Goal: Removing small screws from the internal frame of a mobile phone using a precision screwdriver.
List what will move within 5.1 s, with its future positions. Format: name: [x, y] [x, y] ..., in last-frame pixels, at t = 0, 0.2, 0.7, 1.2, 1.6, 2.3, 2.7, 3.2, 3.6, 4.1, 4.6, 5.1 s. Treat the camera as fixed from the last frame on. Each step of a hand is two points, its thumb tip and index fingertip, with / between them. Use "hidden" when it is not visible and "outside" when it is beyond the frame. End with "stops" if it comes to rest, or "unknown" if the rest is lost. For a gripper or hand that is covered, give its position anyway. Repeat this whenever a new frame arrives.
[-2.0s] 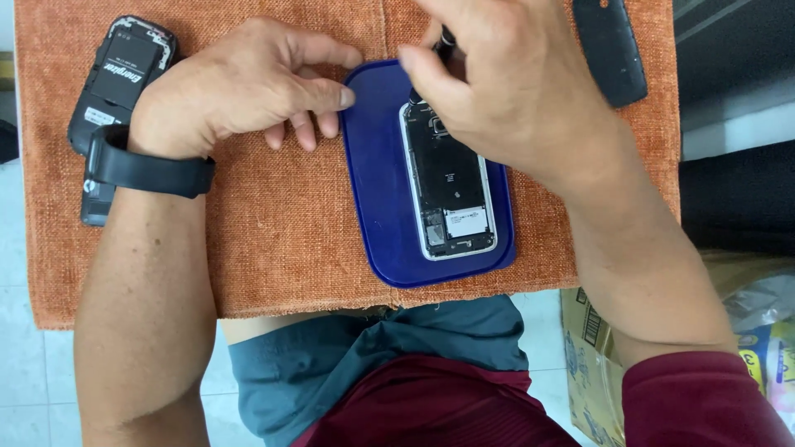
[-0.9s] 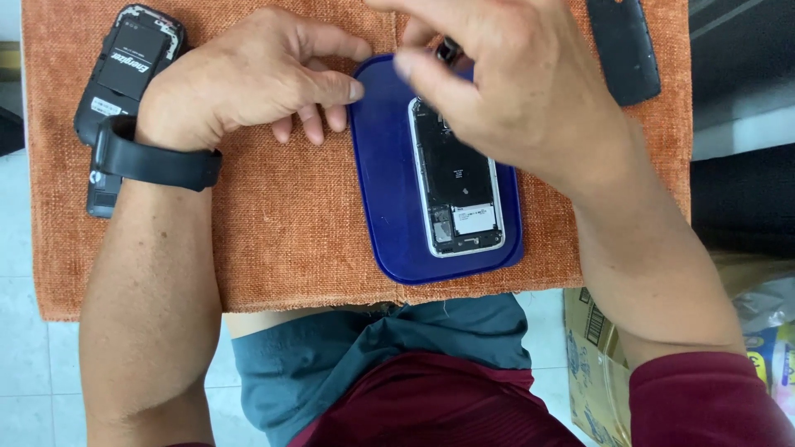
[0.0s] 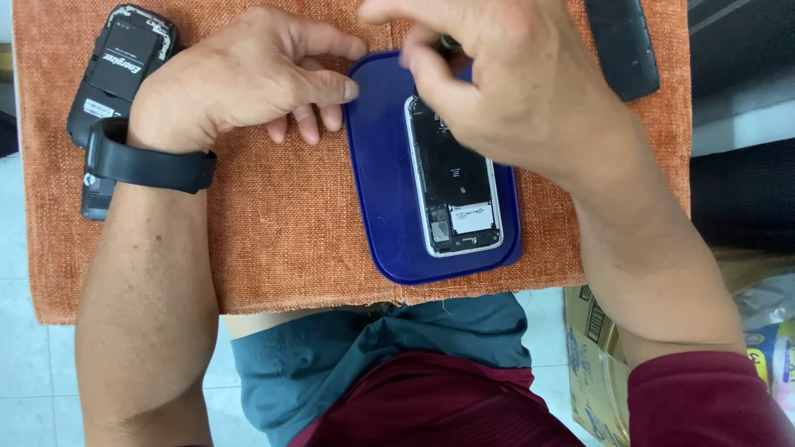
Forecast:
black precision screwdriver: [445, 48] [443, 54] [435, 60] [434, 61] [444, 49] [439, 59] [446, 49] stops
left hand: [354, 91]/[382, 70] [354, 91]/[383, 73] [356, 91]/[384, 74] [355, 92]/[381, 76] [354, 92]/[383, 74] [356, 94]/[384, 73] [358, 92]/[381, 63] [359, 94]/[385, 67] [359, 94]/[385, 69] [359, 96]/[383, 68] [361, 95]/[384, 71] [363, 85]/[381, 45]
right hand: [421, 43]/[367, 10] [410, 41]/[423, 51] [415, 54]/[403, 47] [411, 47]/[403, 48] [416, 45]/[435, 63] [417, 56]/[428, 56] [429, 42]/[441, 54] [434, 42]/[433, 55] [438, 39]/[441, 52] [431, 37]/[440, 53] [435, 35]/[443, 53] [440, 39]/[445, 55]

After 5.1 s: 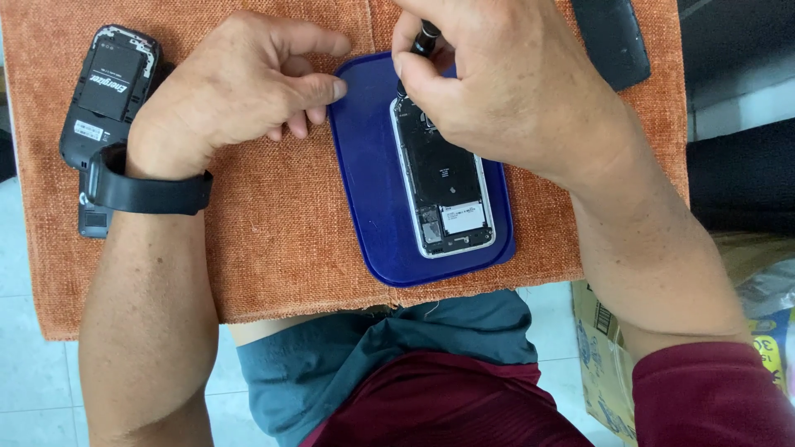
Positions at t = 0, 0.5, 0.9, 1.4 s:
left hand: [344, 89]/[361, 47] [346, 90]/[369, 59] stops
right hand: [414, 39]/[418, 55] [407, 46]/[410, 44] [391, 38]/[351, 24] [398, 63]/[417, 53]

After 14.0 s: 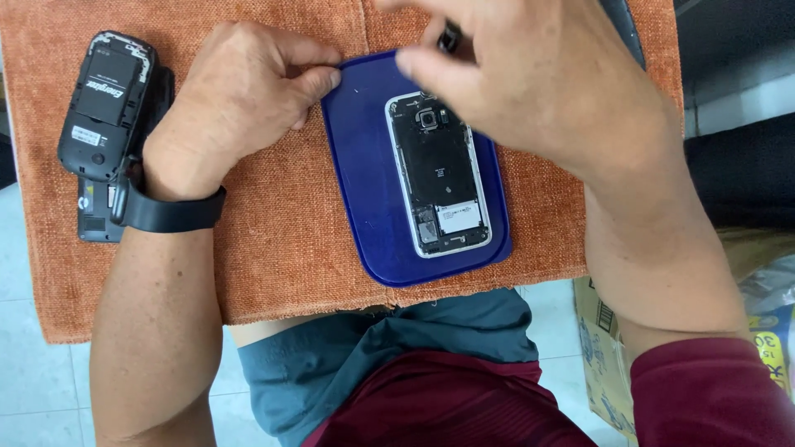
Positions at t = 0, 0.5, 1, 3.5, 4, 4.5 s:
black precision screwdriver: [446, 45] [438, 57] [439, 57] [435, 66] [445, 47] [452, 42]
right hand: [420, 43]/[479, 53] [423, 48]/[377, 25] [425, 51]/[374, 13] [421, 63]/[370, 11] [448, 26]/[422, 19] [436, 43]/[438, 34]

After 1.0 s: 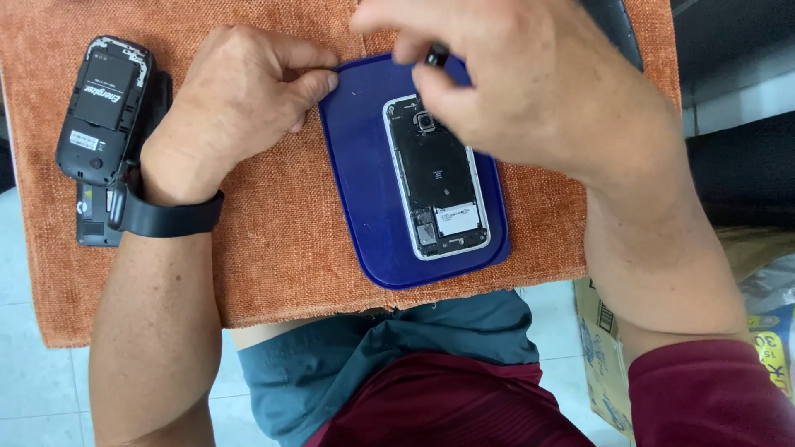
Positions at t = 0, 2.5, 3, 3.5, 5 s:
black precision screwdriver: [435, 60] [430, 68] [441, 49] [448, 44] [430, 66]
left hand: [328, 78]/[343, 70] [329, 76]/[346, 77] [330, 76]/[344, 81] [328, 78]/[345, 69] [326, 77]/[347, 49]
right hand: [420, 53]/[369, 16] [417, 66]/[365, 13] [443, 29]/[417, 21] [432, 45]/[433, 37] [425, 48]/[362, 28]

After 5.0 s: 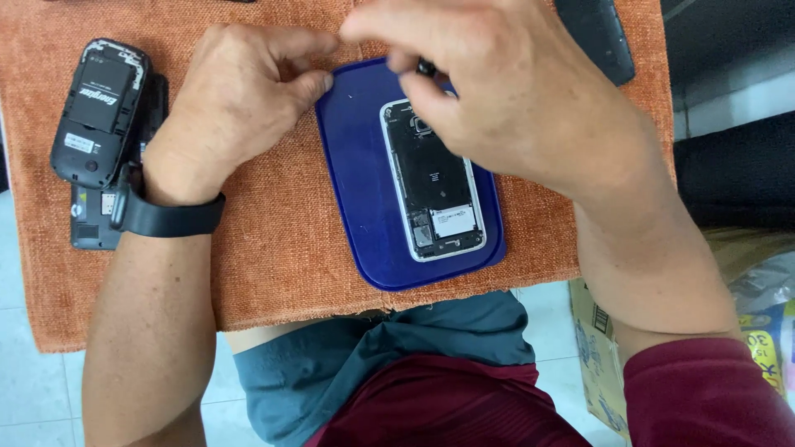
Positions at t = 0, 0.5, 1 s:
black precision screwdriver: [426, 70] [435, 66] [445, 51]
left hand: [323, 80]/[344, 53] [323, 76]/[355, 36] [329, 77]/[334, 10]
right hand: [421, 52]/[360, 32] [429, 63]/[362, 31] [437, 42]/[381, 26]

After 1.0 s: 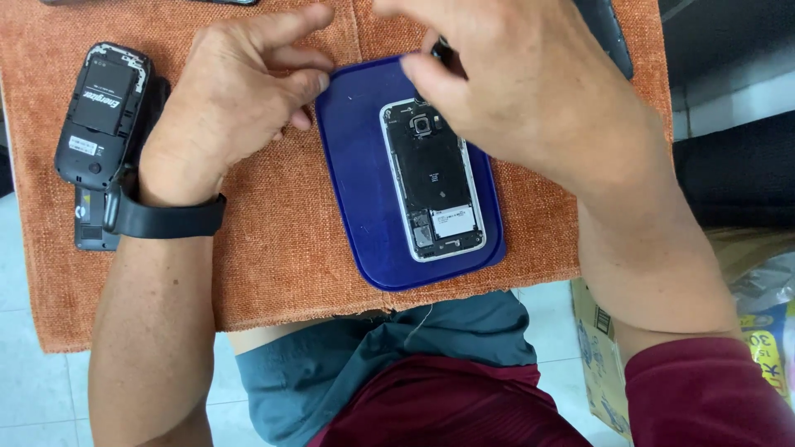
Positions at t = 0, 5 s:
left hand: [327, 80]/[333, 14] [333, 76]/[353, 43]

